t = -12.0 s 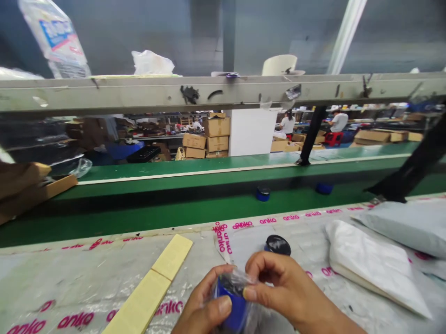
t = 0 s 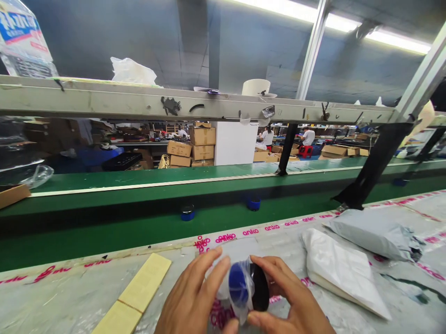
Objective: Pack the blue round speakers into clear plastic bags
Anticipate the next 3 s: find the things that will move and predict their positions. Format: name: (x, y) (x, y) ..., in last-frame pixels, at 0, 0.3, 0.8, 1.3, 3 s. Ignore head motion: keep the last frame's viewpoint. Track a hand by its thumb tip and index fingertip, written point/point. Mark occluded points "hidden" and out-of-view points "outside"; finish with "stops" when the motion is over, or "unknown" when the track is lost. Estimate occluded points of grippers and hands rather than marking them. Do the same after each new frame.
blue round speaker with black top: (248, 286) (239, 293) (221, 301) (218, 314) (227, 310)
clear plastic bag: (236, 291) (230, 295) (219, 304) (219, 309) (233, 302)
left hand: (228, 306)/(226, 257) (243, 316)/(243, 264) (229, 294)/(228, 267) (218, 304)/(225, 266) (245, 324)/(230, 265)
right hand: (251, 310)/(246, 262) (244, 314)/(236, 265) (241, 302)/(233, 298) unknown

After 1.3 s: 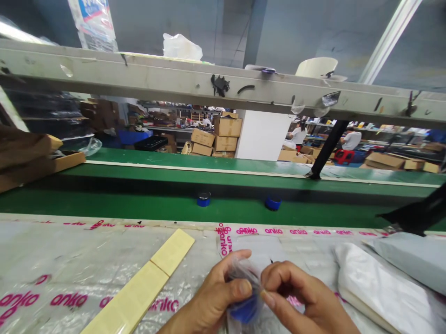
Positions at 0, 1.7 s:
clear plastic bag: (244, 292) (255, 290)
left hand: (248, 289)/(248, 255) (267, 314)/(254, 255)

